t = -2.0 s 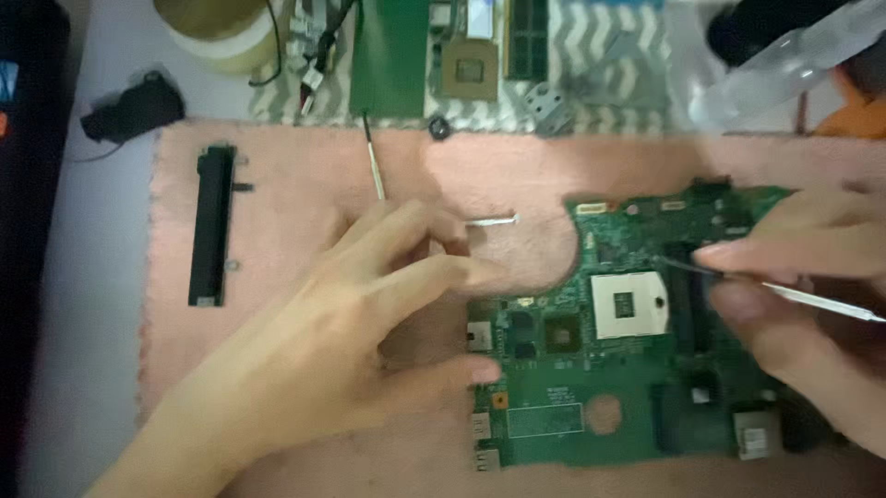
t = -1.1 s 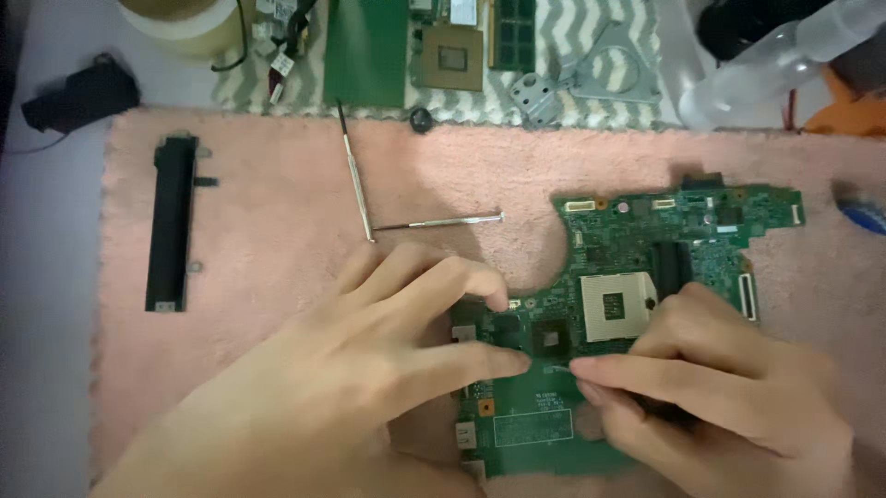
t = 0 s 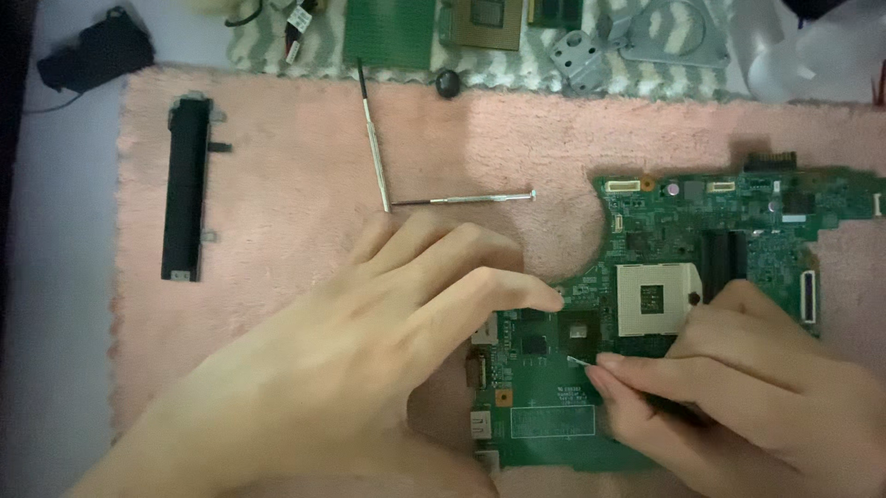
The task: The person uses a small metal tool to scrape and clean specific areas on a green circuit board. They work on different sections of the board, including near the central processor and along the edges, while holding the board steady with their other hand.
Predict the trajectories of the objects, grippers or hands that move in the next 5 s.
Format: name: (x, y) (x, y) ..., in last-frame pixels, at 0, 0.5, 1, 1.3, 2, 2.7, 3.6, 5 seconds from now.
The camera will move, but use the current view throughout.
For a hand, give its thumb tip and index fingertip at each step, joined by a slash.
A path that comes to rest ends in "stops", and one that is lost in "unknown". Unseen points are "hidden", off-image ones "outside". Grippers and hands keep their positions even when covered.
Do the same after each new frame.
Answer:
small metal screwdriver: (623, 380) (627, 383) (633, 384) (638, 385) (641, 388) (646, 388) (664, 394) (735, 375)
green laptop motherboard: (662, 332) (666, 332) (667, 334) (671, 334) (671, 336) (678, 333) stops
left hand: (393, 329)/(546, 302) (503, 402)/(533, 288) (508, 408)/(531, 286) (506, 407)/(532, 287) (508, 407)/(535, 284) (514, 405)/(538, 286) (516, 409)/(546, 282) (512, 403)/(544, 281)
right hand: (600, 391)/(598, 370) (613, 396)/(597, 366) (613, 389)/(610, 373) (618, 392)/(605, 367) (613, 392)/(615, 374) (621, 391)/(609, 367) (622, 384)/(629, 371) (685, 373)/(670, 333)

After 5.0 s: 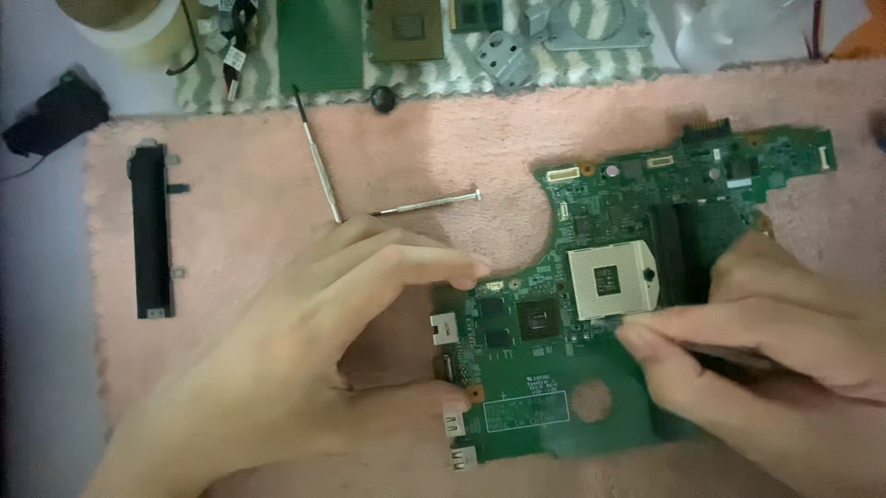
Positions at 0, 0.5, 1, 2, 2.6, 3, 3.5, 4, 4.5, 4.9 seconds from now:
small metal screwdriver: (685, 343) (655, 358) (653, 360) (662, 362) (656, 365) (654, 357) (653, 357) (655, 354) (659, 351) (769, 304)
left hand: (467, 396)/(481, 275) (466, 395)/(483, 277) (464, 402)/(483, 279) (469, 397)/(486, 276) (465, 396)/(485, 279) (466, 397)/(482, 278) (469, 396)/(482, 279) (458, 386)/(481, 279) (468, 399)/(487, 277) (440, 377)/(497, 285)
right hand: (641, 347)/(622, 309) (608, 355)/(608, 338) (602, 358)/(603, 341) (615, 362)/(609, 339) (607, 365)/(599, 347) (607, 356)/(600, 341) (609, 353)/(599, 338) (610, 354)/(601, 335) (613, 355)/(600, 327) (704, 291)/(707, 274)

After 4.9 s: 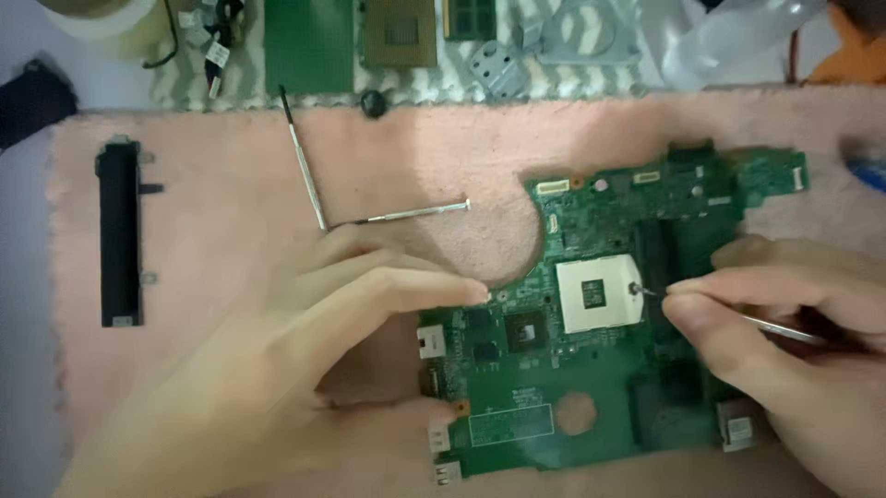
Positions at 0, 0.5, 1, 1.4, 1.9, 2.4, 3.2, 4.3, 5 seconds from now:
small metal screwdriver: (745, 318) (656, 369) (638, 362) (641, 362) (639, 361) (638, 360) (636, 366) (649, 359) (653, 359)
left hand: (426, 391)/(486, 298) (453, 410)/(469, 281) (448, 408)/(484, 272) (449, 409)/(474, 274) (442, 411)/(475, 277) (447, 406)/(475, 272) (451, 410)/(484, 280) (453, 406)/(482, 278) (451, 400)/(484, 276)
right hand: (684, 304)/(686, 288) (609, 362)/(604, 351) (586, 361)/(584, 346) (597, 361)/(585, 343) (596, 363)/(584, 337) (595, 361)/(583, 340) (596, 367)/(586, 344) (612, 361)/(602, 342) (613, 361)/(603, 337)

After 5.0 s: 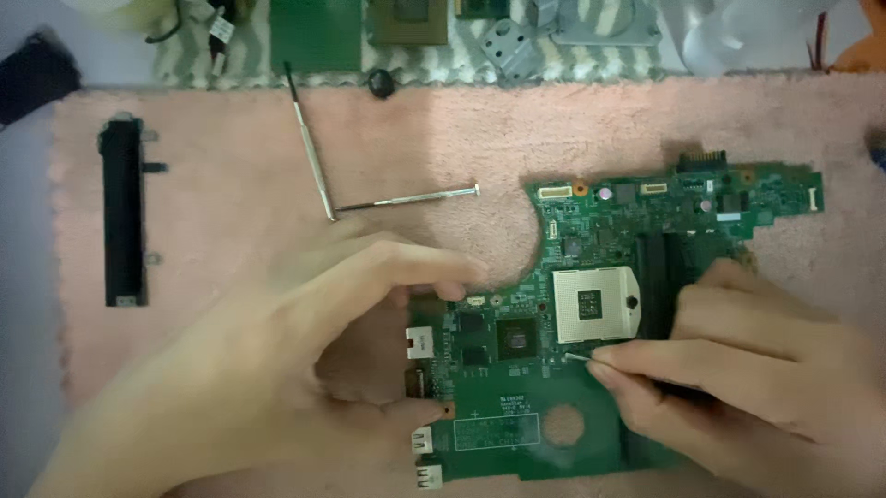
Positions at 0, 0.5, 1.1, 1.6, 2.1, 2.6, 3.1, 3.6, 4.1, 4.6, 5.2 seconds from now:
small metal screwdriver: (653, 378) (634, 374) (635, 372) (638, 378) (638, 373) (646, 374) (705, 327) (661, 358) (761, 342) (684, 375) (640, 397)
green laptop motherboard: (597, 335) (582, 341) (577, 343) (578, 342) (576, 339) (581, 340) (599, 348) (640, 421) (621, 363) (593, 341) (576, 335)
left hand: (440, 407)/(482, 282) (436, 415)/(479, 280) (430, 417)/(476, 286) (426, 421)/(462, 293) (426, 418)/(471, 285) (433, 420)/(472, 288) (435, 430)/(459, 306) (448, 466)/(508, 330) (438, 414)/(484, 304) (435, 416)/(435, 305) (427, 409)/(457, 295)
right hand: (612, 377)/(603, 351) (600, 384)/(583, 354) (592, 375)/(581, 354) (596, 378)/(580, 350) (599, 374)/(581, 349) (605, 378)/(590, 345) (643, 329)/(640, 310) (609, 375)/(564, 355) (770, 363)/(631, 317) (605, 365)/(612, 350) (579, 379)/(564, 383)

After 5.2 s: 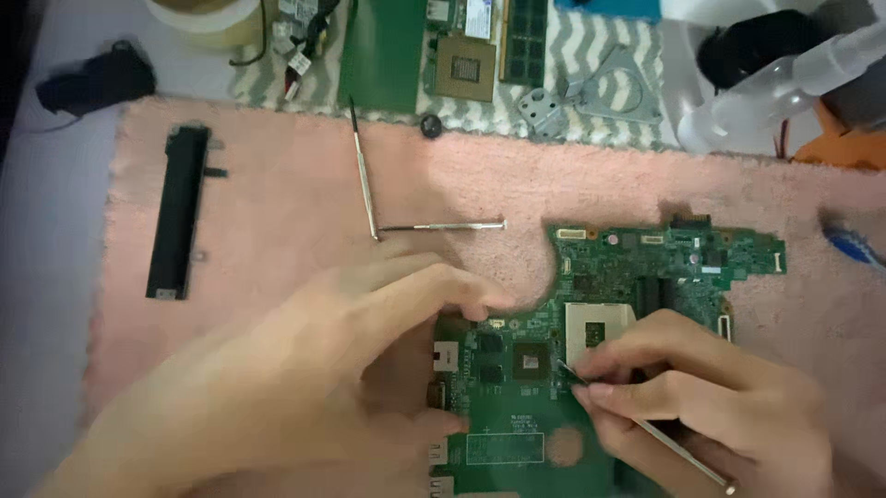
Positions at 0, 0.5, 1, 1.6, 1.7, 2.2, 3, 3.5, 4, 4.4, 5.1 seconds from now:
left hand: (456, 424)/(492, 320) (462, 431)/(486, 318) (458, 427)/(493, 321) (454, 426)/(496, 315) (456, 427)/(495, 315) (456, 425)/(502, 314) (460, 420)/(507, 312) (464, 423)/(507, 312) (457, 423)/(510, 310) stops
right hand: (590, 408)/(578, 410) (584, 415)/(588, 409) (595, 417)/(582, 379) (616, 414)/(568, 373) (607, 396)/(593, 421) (573, 386)/(590, 393) (598, 389)/(574, 391) (605, 383)/(594, 422) (608, 391)/(563, 378) (592, 405)/(584, 386) (582, 405)/(584, 385)

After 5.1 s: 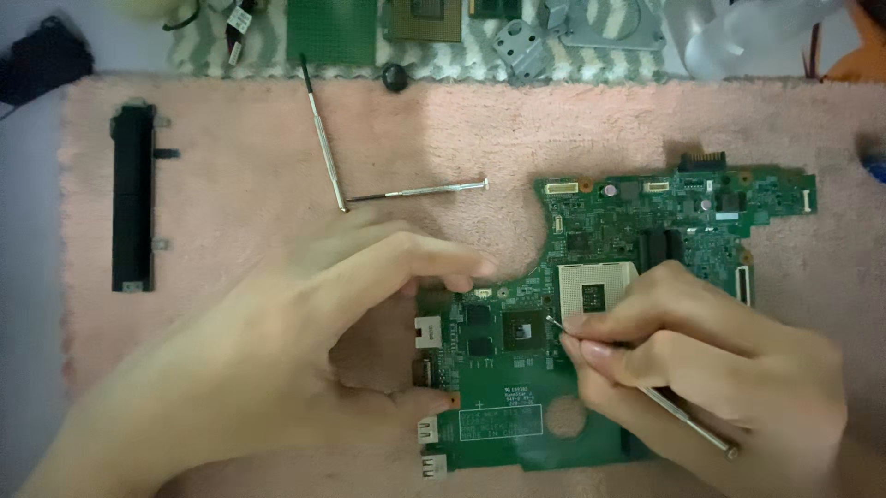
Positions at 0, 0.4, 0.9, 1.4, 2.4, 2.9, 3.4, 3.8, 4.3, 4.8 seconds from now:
small metal screwdriver: (641, 386) (644, 380) (652, 380) (649, 336) stops
green laptop motherboard: (599, 328) (601, 328) (600, 329) (569, 312) (582, 309) (584, 312) (583, 312) (584, 310) stops
left hand: (447, 400)/(493, 272) (449, 400)/(487, 283) (445, 403)/(487, 281) (435, 398)/(471, 269) (433, 393)/(480, 269) (433, 388)/(482, 268) (442, 393)/(483, 270) (435, 390)/(486, 268) (445, 391)/(484, 270) (444, 388)/(487, 270)
right hand: (579, 374)/(578, 353) (599, 367)/(568, 337) (603, 370)/(571, 337) (603, 315)/(562, 328) (610, 341)/(578, 329) (586, 345)/(569, 334) (589, 345)/(566, 325) (591, 350)/(559, 318) (613, 356)/(565, 326) (593, 355)/(549, 320)

